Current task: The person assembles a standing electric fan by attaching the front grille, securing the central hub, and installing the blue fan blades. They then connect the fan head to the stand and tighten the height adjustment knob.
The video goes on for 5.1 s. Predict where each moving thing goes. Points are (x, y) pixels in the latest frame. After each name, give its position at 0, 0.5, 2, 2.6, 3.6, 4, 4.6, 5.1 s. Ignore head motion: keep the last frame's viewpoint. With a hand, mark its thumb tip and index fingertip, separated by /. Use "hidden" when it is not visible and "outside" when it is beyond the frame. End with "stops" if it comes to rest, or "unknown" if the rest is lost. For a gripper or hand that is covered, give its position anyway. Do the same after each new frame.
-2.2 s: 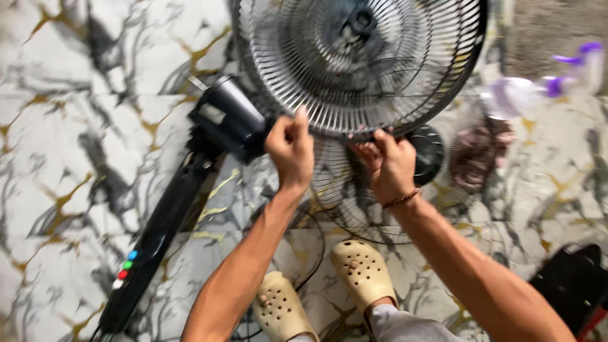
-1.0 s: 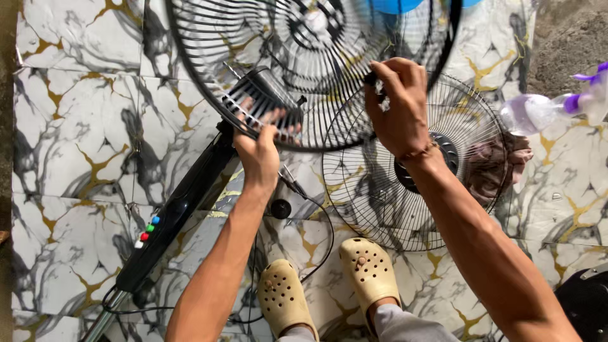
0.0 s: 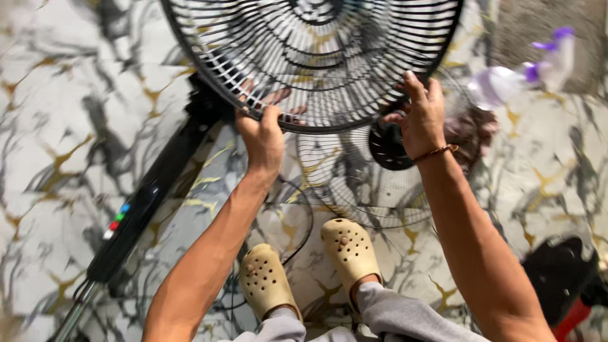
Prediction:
black plastic fan grille: (313, 36) (316, 34) (248, 67) (254, 79) (254, 89) stops
black fan stand with motor: (161, 176) (161, 176) (186, 219) (170, 232) (181, 230) stops
left hand: (274, 109)/(256, 81) (160, 80)/(200, 86) (245, 135)/(236, 130) (245, 143)/(242, 123) (268, 122)/(228, 70) (270, 117)/(229, 66) (256, 105)/(255, 68) (256, 104)/(255, 71)
right hand: (411, 78)/(411, 79) (364, 89)/(371, 88) (359, 86)/(361, 90) (260, 129)/(263, 52) (284, 135)/(287, 45) (276, 132)/(281, 43) (265, 121)/(292, 73) outside

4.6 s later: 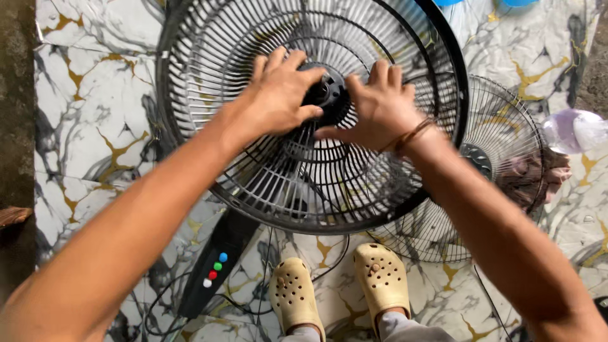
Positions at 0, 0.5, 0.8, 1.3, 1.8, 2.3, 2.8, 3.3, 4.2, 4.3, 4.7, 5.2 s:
black plastic fan grille: (317, 99) (316, 99) (318, 112) (320, 120) (330, 129) (330, 125) (327, 124) (324, 118) (321, 117) (318, 114) (321, 115) (313, 111)
left hand: (316, 120)/(319, 80) (316, 118)/(319, 83) (318, 128)/(317, 89) (324, 135)/(306, 78) (326, 137)/(331, 118) (325, 139)/(327, 116) (326, 133)/(321, 109) (325, 132)/(323, 108) (328, 131)/(319, 88) (330, 127)/(317, 84) (325, 120)/(322, 96) (329, 118)/(313, 85)
right hand: (323, 137)/(355, 88) (415, 4)/outside (445, 34)/outside (332, 127)/(330, 67) (339, 139)/(341, 80) (334, 151)/(343, 81) (374, 96)/(395, 50) (467, 50)/(457, 0) (406, 70)/(454, 6) (426, 85)/(470, 27) (468, 49)/(470, 8) (446, 59)/(462, 17)

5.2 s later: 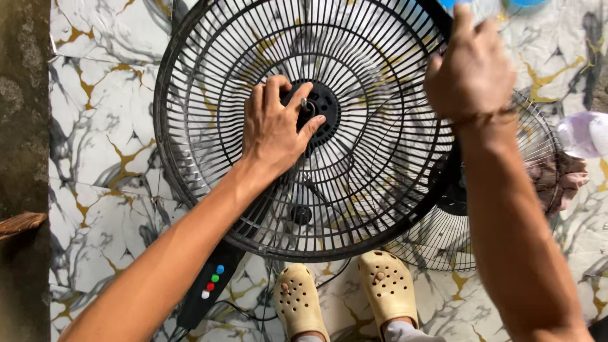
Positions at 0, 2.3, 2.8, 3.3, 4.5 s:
black plastic fan grille: (308, 114) (304, 118) (307, 115) (318, 120) (303, 101)
left hand: (323, 121)/(307, 88) (308, 130)/(302, 105) (312, 129)/(304, 96) (325, 135)/(305, 91) (325, 111)/(299, 67)
right hand: (445, 55)/(461, 10) (403, 23)/outside (420, 32)/outside (422, 28)/(451, 14) (530, 66)/(525, 62)

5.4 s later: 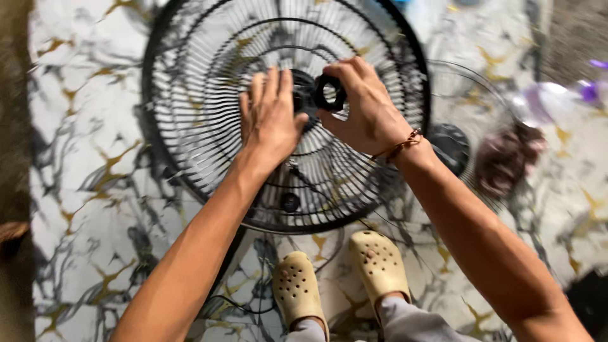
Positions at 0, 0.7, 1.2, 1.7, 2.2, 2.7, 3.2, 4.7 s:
black plastic lock nut: (329, 93) (287, 102) (291, 103) (288, 102) (286, 104) (290, 106) (294, 105) (296, 108)
left hand: (306, 120)/(283, 73) (299, 139)/(258, 80) (297, 138)/(255, 83) (298, 138)/(253, 85) (296, 141)/(252, 88) (297, 142)/(255, 86) (295, 141)/(254, 87) (300, 142)/(262, 90)
right hand: (323, 116)/(328, 69) (294, 124)/(277, 84) (293, 134)/(305, 87) (295, 142)/(295, 85) (291, 136)/(284, 82) (296, 127)/(286, 87) (293, 132)/(320, 85) (310, 137)/(323, 109)

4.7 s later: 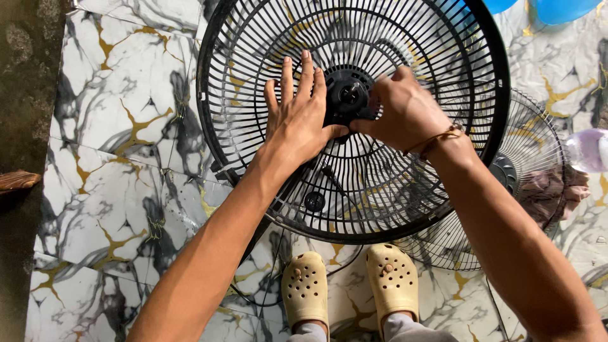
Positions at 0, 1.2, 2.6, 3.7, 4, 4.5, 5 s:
black plastic fan grille: (351, 99) (346, 97) (352, 96) (353, 93) (353, 97) (353, 93) (325, 89)
black plastic lock nut: (351, 97) (354, 96) (357, 96) (360, 93) (361, 99) (359, 97) (340, 102)
left hand: (346, 134)/(317, 69) (340, 131)/(319, 70) (345, 129)/(322, 67) (342, 128)/(326, 66) (346, 131)/(328, 72) (343, 127)/(329, 72) (331, 122)/(344, 72)
right hand: (358, 131)/(378, 104) (342, 111)/(376, 94) (350, 119)/(354, 74) (339, 98)/(379, 87) (353, 120)/(362, 78) (343, 102)/(380, 91) (341, 97)/(347, 68)

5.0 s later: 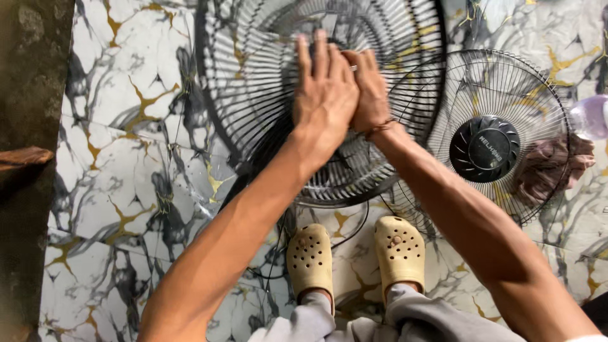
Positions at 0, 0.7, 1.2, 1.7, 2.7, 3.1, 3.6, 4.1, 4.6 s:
black plastic fan grille: (321, 71) (275, 80) stops
black plastic lock nut: (335, 81) (307, 88) (307, 88) (307, 88) hidden hidden hidden hidden hidden
blue fan blade: hidden outside outside outside (394, 67) (312, 103) (297, 119) (290, 118) (295, 118)
left hand: (328, 104)/(339, 55) (431, 79)/(440, 40) (454, 46)/outside (459, 30)/outside (309, 85)/(307, 56) (293, 134)/(278, 94) (288, 138)/(291, 106) (274, 133)/(282, 103) (270, 142)/(283, 106)
right hand: (338, 80)/(342, 50) (396, 71)/(397, 58) (494, 23)/(485, 11) (492, 24)/(485, 22) (370, 101)/(416, 34) (301, 127)/(322, 72) (297, 139)/(310, 87) (285, 139)/(303, 85) (288, 145)/(307, 88)

